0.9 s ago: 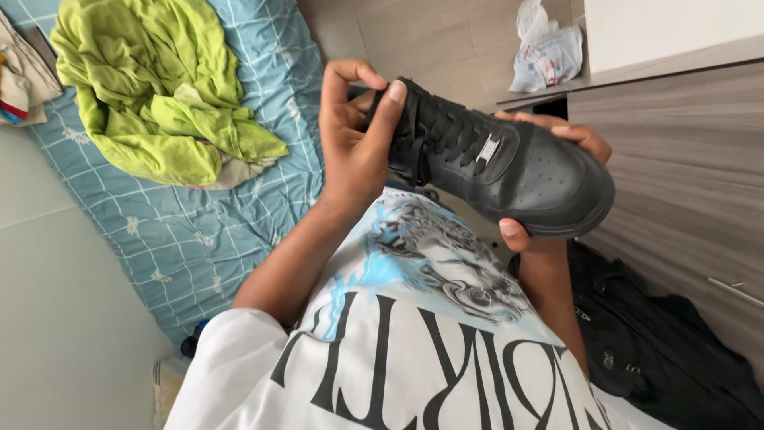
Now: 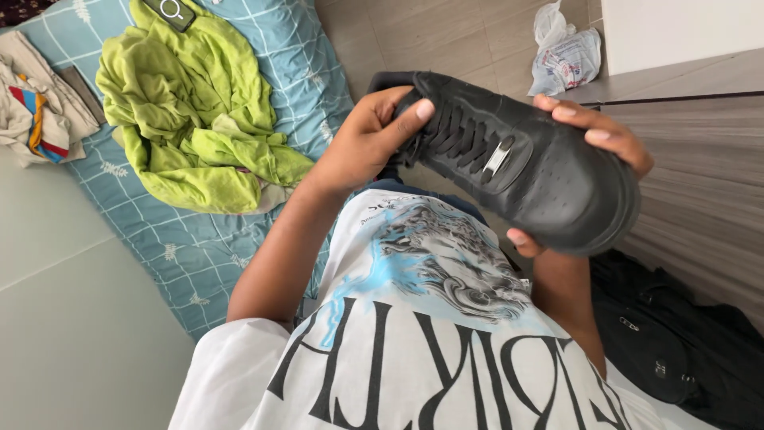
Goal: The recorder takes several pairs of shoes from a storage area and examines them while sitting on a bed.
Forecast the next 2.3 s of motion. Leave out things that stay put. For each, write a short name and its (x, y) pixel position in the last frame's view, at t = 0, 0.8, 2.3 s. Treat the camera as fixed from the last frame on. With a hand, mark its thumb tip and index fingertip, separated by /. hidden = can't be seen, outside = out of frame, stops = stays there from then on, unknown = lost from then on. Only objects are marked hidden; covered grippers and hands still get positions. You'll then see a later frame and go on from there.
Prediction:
black leather sneaker: (507, 161) (480, 76) outside
left hand: (426, 109)/(442, 121) (379, 104)/(384, 72) outside
right hand: (498, 225)/(592, 140) (563, 80)/(552, 6) outside

